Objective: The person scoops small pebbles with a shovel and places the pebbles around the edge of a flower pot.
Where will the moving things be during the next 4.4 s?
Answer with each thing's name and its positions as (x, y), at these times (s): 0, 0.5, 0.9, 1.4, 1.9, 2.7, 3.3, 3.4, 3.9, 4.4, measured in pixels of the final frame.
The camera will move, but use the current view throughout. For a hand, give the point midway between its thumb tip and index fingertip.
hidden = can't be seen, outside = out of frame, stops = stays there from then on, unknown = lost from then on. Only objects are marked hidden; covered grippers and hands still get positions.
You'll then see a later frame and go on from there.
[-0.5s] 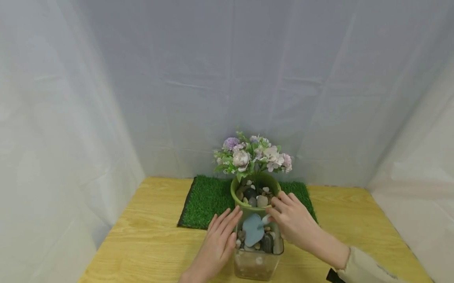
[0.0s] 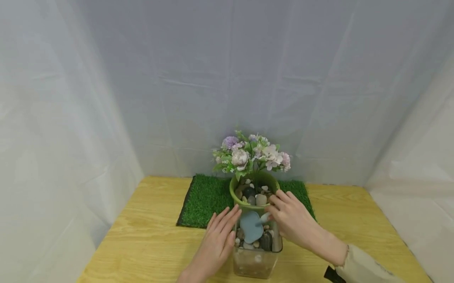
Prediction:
light blue shovel: (256, 224) (253, 227) (256, 231) (258, 233) (259, 233) (265, 226) (278, 219) (279, 216) (291, 193) (279, 176)
scoop of small pebbles: hidden hidden hidden hidden hidden (243, 235) (256, 223) (257, 219) (269, 193) hidden
right hand: (259, 211) (257, 212) (260, 217) (265, 220) (267, 218) (278, 213) (294, 210) (295, 207) (305, 190) (287, 169)

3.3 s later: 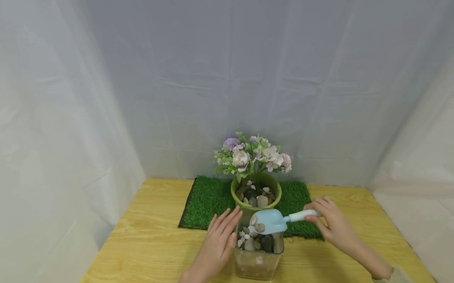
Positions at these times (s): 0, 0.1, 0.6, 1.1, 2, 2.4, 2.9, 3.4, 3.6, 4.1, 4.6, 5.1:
light blue shovel: (279, 220) (280, 217) (292, 194) (280, 177) (294, 185) (294, 200) (274, 215) (259, 227) (255, 229) (256, 230) (258, 232) (258, 234)
scoop of small pebbles: (257, 225) (258, 221) (270, 194) hidden hidden hidden hidden hidden hidden hidden hidden hidden
right hand: (295, 211) (296, 209) (306, 192) (288, 170) (308, 182) (311, 194) (287, 204) (266, 212) (260, 214) (260, 215) (264, 215) (266, 216)

